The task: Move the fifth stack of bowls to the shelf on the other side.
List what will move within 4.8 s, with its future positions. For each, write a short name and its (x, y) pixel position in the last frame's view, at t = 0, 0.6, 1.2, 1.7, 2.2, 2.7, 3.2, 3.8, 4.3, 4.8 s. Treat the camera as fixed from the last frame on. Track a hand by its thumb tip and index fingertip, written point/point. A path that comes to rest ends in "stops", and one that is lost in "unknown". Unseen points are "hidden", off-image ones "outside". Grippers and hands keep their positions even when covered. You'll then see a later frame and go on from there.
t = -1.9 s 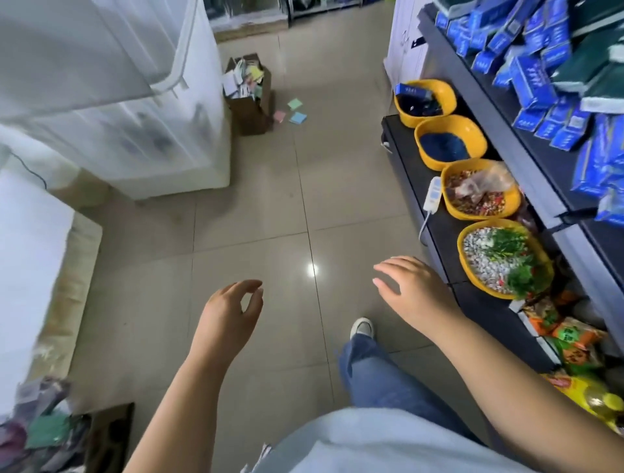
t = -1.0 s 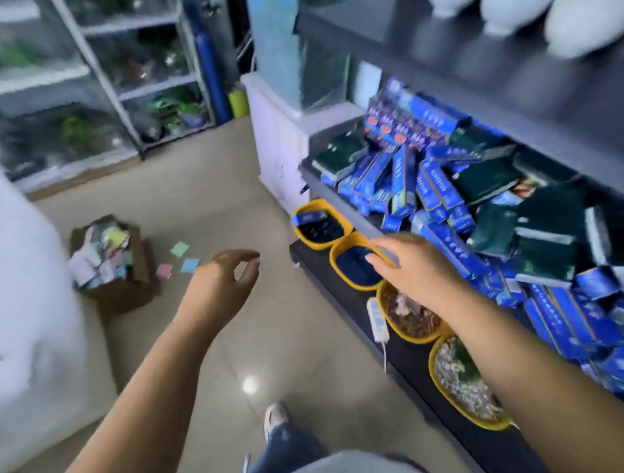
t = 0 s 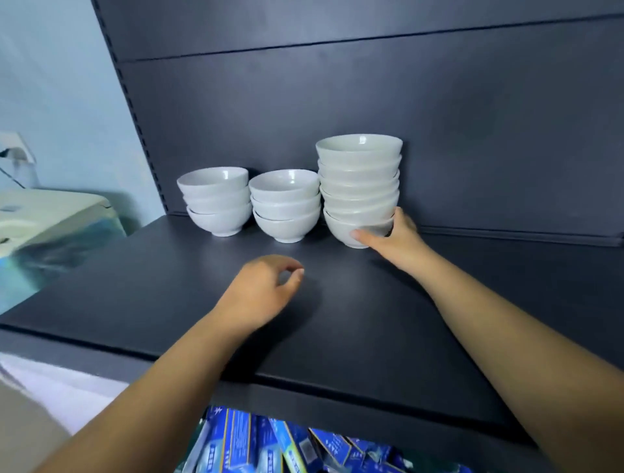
tall stack of six cream bowls: (360, 191) (362, 193) (368, 209) (372, 210) (371, 210) (366, 211) (368, 211) (383, 224) outside hidden
left hand: (300, 263)/(304, 258) (328, 239)/(323, 222) (347, 252)/(347, 216) (344, 252)/(342, 219) (339, 246)/(344, 215) (339, 246)/(342, 216) (342, 245)/(343, 203) (352, 279)/(363, 224) outside unknown
right hand: (350, 231)/(381, 207) (345, 234)/(376, 200) (359, 258)/(388, 208) (361, 250)/(382, 211) (362, 236)/(383, 198) (358, 227)/(381, 194) (356, 239)/(388, 196) (358, 263)/(393, 225) outside unknown

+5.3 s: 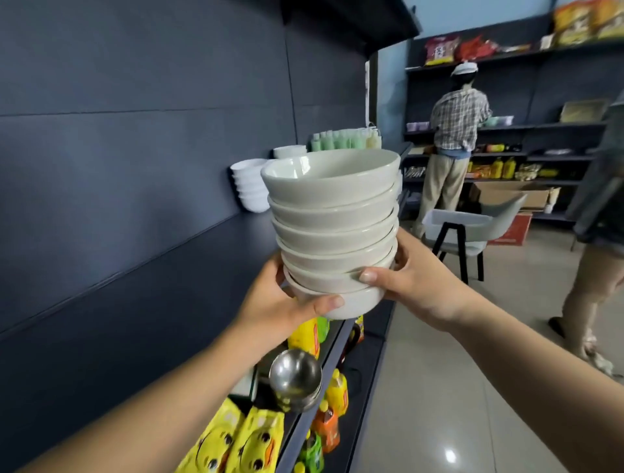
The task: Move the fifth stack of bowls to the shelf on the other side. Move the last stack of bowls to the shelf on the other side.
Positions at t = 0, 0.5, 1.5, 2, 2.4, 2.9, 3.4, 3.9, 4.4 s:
tall stack of six cream bowls: (334, 232) (314, 182) (253, 206) (245, 205) (219, 201) (213, 198) (212, 196) (219, 193) (219, 193)
left hand: (346, 315)/(319, 249) (335, 208)/(309, 186) (292, 215)/(260, 204) (284, 213)/(249, 207) (261, 205)/(226, 201) (252, 202)/(216, 200) (241, 210)/(219, 209) (281, 258)/(275, 277) unknown
right hand: (353, 278)/(348, 228) (335, 194)/(327, 177) (290, 204)/(268, 192) (281, 201)/(262, 209) (251, 198)/(242, 207) (249, 191)/(235, 209) (245, 195)/(245, 205) (278, 251)/(262, 250) outside

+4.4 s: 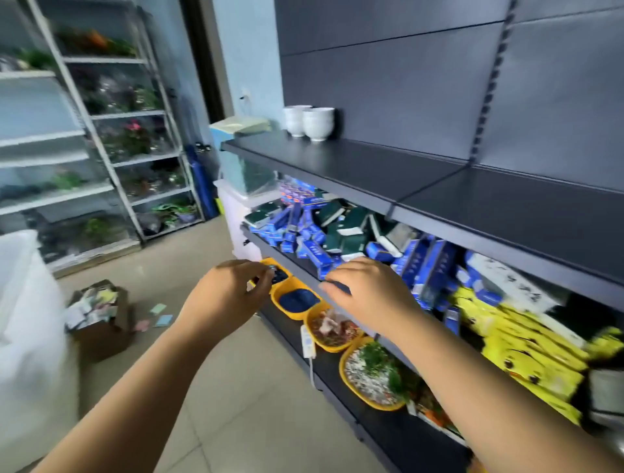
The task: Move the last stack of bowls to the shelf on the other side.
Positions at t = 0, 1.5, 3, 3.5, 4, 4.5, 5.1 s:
stack of three white bowls: (318, 124) (318, 124) (315, 129) (308, 128) (307, 126) (328, 161) (539, 202)
left hand: (270, 270)/(270, 281) (227, 150)/(231, 159) (290, 131)/(302, 123) (281, 133)/(298, 117) (276, 137)/(294, 114) (282, 174)/(313, 148) (457, 222)/(494, 173)
right hand: (322, 282)/(336, 298) (249, 156)/(257, 159) (298, 127)/(316, 125) (281, 125)/(299, 118) (275, 126)/(288, 116) (289, 163)/(297, 146) (468, 193)/(513, 175)

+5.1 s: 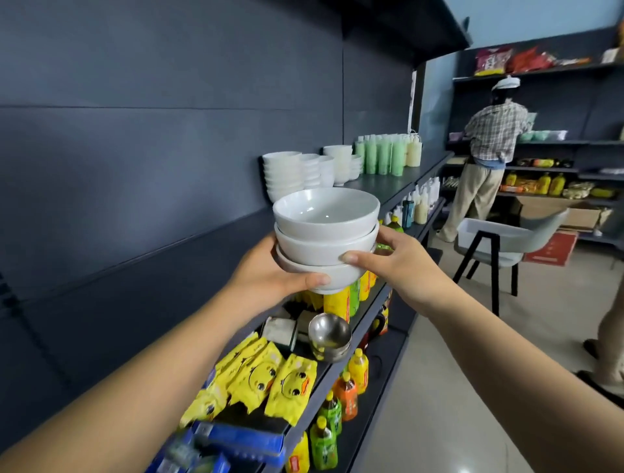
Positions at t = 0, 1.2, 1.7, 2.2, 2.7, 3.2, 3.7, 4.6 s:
stack of three white bowls: (327, 239) (294, 206) (278, 200) (255, 196) stops
left hand: (330, 288)/(311, 238) (306, 225)/(285, 205) (299, 209)/(266, 201) (272, 206)/(247, 200) (272, 204)/(248, 196) (267, 221)/(262, 219) (193, 330)/(176, 343) unknown
right hand: (340, 257)/(342, 227) (308, 212)/(297, 199) (291, 203)/(285, 209) (271, 196)/(265, 204) (270, 196)/(267, 201) (279, 199)/(274, 204) (221, 275)/(192, 270) unknown

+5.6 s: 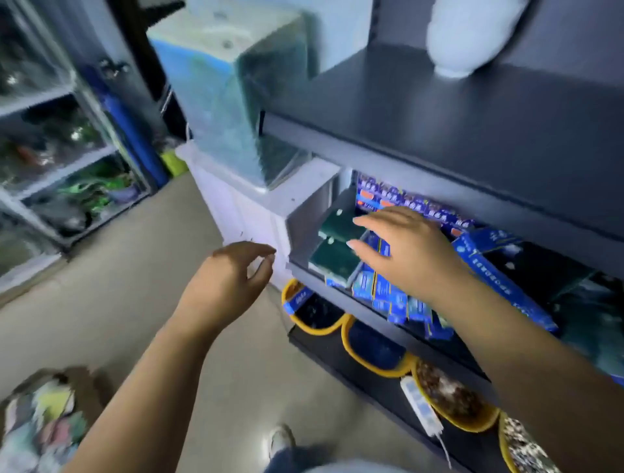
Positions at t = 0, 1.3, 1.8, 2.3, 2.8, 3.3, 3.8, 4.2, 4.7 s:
stack of three white bowls: (472, 31) (472, 25) (496, 64) hidden hidden hidden hidden hidden hidden
left hand: (269, 259)/(272, 253) outside outside unknown
right hand: (352, 237)/(358, 226) outside outside/(547, 22) unknown

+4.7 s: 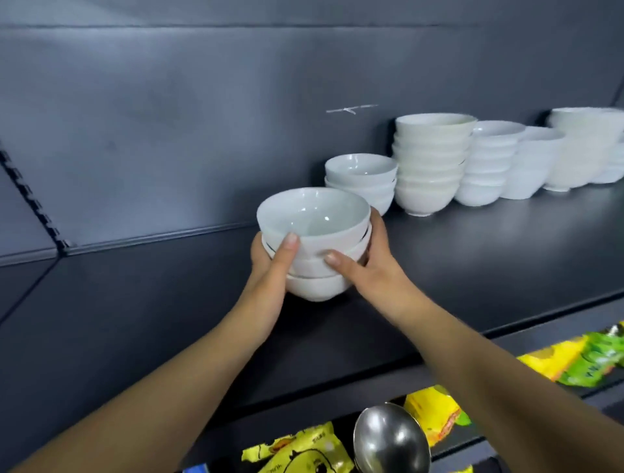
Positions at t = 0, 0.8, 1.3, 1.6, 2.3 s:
stack of three white bowls: (315, 243) (293, 216) (284, 202) (285, 199) (287, 198)
left hand: (302, 231)/(289, 214) (308, 244)/(278, 212) (289, 231)/(269, 204) (289, 227)/(273, 203) (298, 224)/(262, 202)
right hand: (319, 262)/(346, 200) (309, 243)/(305, 230) (303, 229)/(305, 227) (298, 231)/(309, 217) (300, 233)/(313, 220)

